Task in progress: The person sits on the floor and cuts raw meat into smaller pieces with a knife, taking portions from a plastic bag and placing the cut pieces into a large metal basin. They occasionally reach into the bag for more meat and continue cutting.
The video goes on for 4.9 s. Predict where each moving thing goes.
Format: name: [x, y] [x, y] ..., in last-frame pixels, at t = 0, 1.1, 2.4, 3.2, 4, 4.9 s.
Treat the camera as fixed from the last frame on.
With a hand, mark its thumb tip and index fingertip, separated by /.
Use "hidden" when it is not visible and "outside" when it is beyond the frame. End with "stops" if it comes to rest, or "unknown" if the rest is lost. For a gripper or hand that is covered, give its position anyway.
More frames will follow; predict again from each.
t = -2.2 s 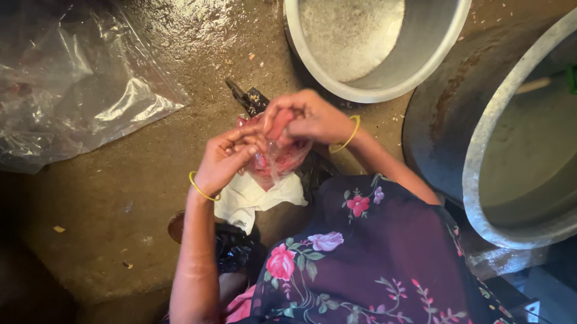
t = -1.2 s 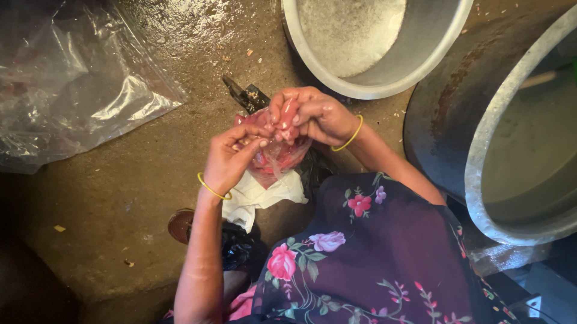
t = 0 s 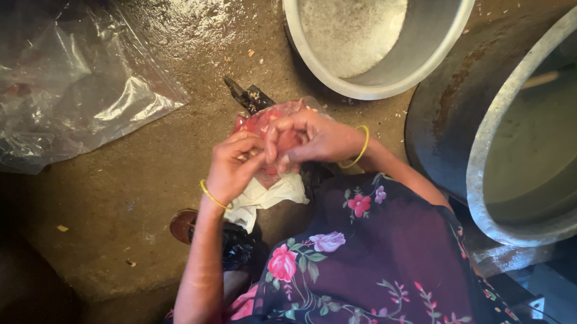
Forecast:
smooth dark red meat piece: [285, 144] [279, 137] [368, 14] stops
small fatty meat piece: hidden hidden [242, 117] [238, 103] [241, 97] [249, 95]
left hand: [267, 154]/[267, 149] [261, 157]/[259, 129] [244, 115]/[238, 103] [233, 104]/[228, 98] [234, 97]/[230, 91] [241, 87]/[244, 85]
right hand: [282, 162]/[273, 156] [276, 153]/[270, 145] [258, 111]/[252, 99] [246, 100]/[240, 90] [246, 91]/[240, 82] [242, 82]/[237, 75]

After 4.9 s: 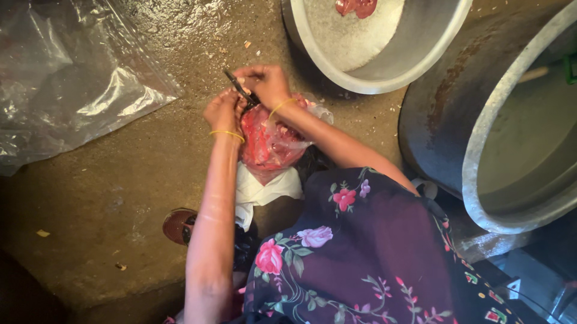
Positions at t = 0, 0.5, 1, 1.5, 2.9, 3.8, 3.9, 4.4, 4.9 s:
clear plastic bag of raw meat: [273, 140] [275, 125] [273, 127] [272, 142] [280, 148] stops
small fatty meat piece: [242, 88] [337, 48] [348, 6] stops
small red meat scrap: hidden hidden hidden hidden [256, 117] [239, 96] [236, 96] [231, 86] [253, 114]
left hand: [235, 81]/[238, 78] [291, 152]/[286, 140] [258, 154]/[249, 111] [269, 188]/[258, 148] [253, 128]/[247, 112] [233, 102]/[231, 96] [232, 101]/[231, 96] [226, 83]/[222, 78] [250, 116]/[249, 112]
right hand: [236, 75]/[231, 68] [343, 65]/[341, 52] [270, 143]/[263, 129] [278, 177]/[269, 169] [261, 117]/[254, 103] [251, 94]/[242, 85] [252, 92]/[241, 83] [239, 81]/[231, 72] [260, 117]/[255, 106]

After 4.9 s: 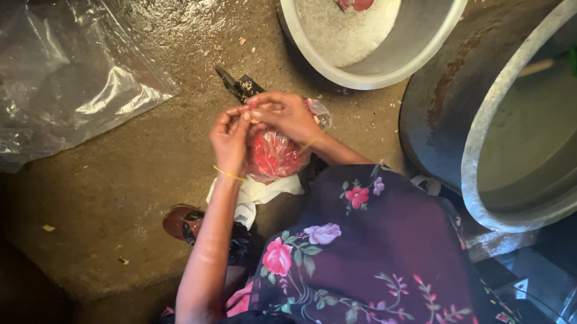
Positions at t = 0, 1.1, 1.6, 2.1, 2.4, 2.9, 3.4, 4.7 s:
clear plastic bag of raw meat: [278, 148] [279, 132] [277, 128] [277, 140] stops
large red meat chunk: hidden hidden hidden [279, 136] [275, 123] [247, 112] [231, 84] [252, 112]
left hand: [246, 113]/[246, 109] [272, 149]/[267, 126] [270, 148]/[260, 130] [271, 135]/[278, 129] [273, 145]/[269, 124] [247, 126]/[239, 110] [228, 95]/[215, 82] [235, 124]/[239, 118]
right hand: [257, 114]/[252, 103] [295, 141]/[286, 136] [285, 163]/[276, 148] [287, 150]/[283, 143] [283, 131]/[271, 109] [257, 118]/[250, 106] [239, 83]/[232, 69] [254, 125]/[245, 104]

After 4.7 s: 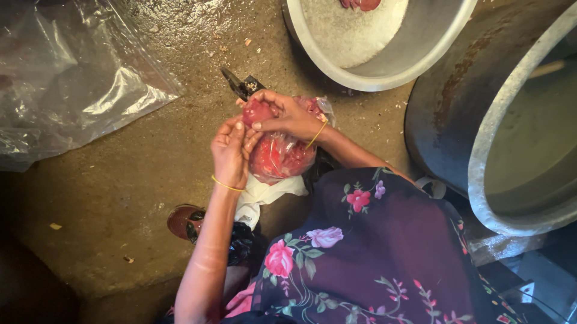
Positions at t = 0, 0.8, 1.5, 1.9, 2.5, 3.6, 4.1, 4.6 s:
large red meat chunk: [257, 112] [260, 84] [253, 70] [265, 67] outside stops
small red meat trimming: hidden [213, 100] [200, 83] [138, 92] [238, 112] [236, 88] [234, 82] [242, 91]
left hand: [240, 124]/[243, 118] [226, 96]/[224, 92] [209, 70]/[206, 68] [150, 82]/[146, 80] [235, 113]/[237, 102] [230, 94]/[227, 89] [225, 82]/[223, 76] [235, 86]/[238, 83]
right hand: [259, 126]/[250, 105] [259, 93]/[249, 79] [250, 72]/[245, 61] [259, 78]/[259, 60] [352, 64]/[340, 44] [250, 89]/[240, 78] [238, 79]/[233, 71] [240, 79]/[238, 74]

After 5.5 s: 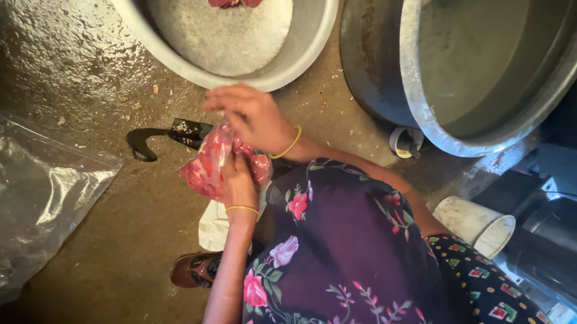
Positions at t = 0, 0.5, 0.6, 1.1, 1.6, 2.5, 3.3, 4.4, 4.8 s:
clear plastic bag of raw meat: [224, 162] [219, 161] [218, 161] [246, 164] [236, 168] stops
lumpy red meat chunk: hidden hidden hidden [215, 173] [190, 168] [173, 161] [145, 140] [170, 164] [165, 163]
left hand: [245, 163]/[238, 150] [240, 152]/[233, 133] [238, 154]/[233, 140] [219, 187]/[212, 163] [179, 172]/[185, 166] [179, 164]/[165, 155] [145, 133]/[134, 133] [175, 153]/[168, 149] [168, 151]/[163, 150]
right hand: [231, 113]/[208, 105] [213, 140]/[198, 137] [212, 141]/[197, 138] [209, 153]/[197, 163] [203, 168]/[191, 163] [185, 156]/[173, 149] [160, 126]/[149, 124] [182, 144]/[168, 137] [178, 141]/[167, 137]

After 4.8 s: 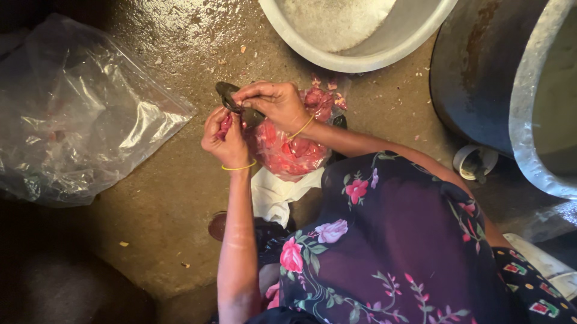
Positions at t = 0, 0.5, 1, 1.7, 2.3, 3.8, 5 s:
lumpy red meat chunk: [229, 120] [227, 116] [224, 113] [229, 101] [250, 121] [239, 84] [276, 104]
left hand: [234, 109]/[231, 107] [233, 103]/[227, 102] [231, 102]/[225, 99] [234, 88]/[231, 84] [243, 123]/[242, 112] [223, 93]/[217, 82] [187, 134]/[177, 134]
right hand: [247, 102]/[238, 96] [250, 98]/[237, 94] [243, 93]/[233, 88] [234, 85]/[228, 80] [266, 101]/[257, 98] [238, 88]/[231, 82] [265, 107]/[262, 106]

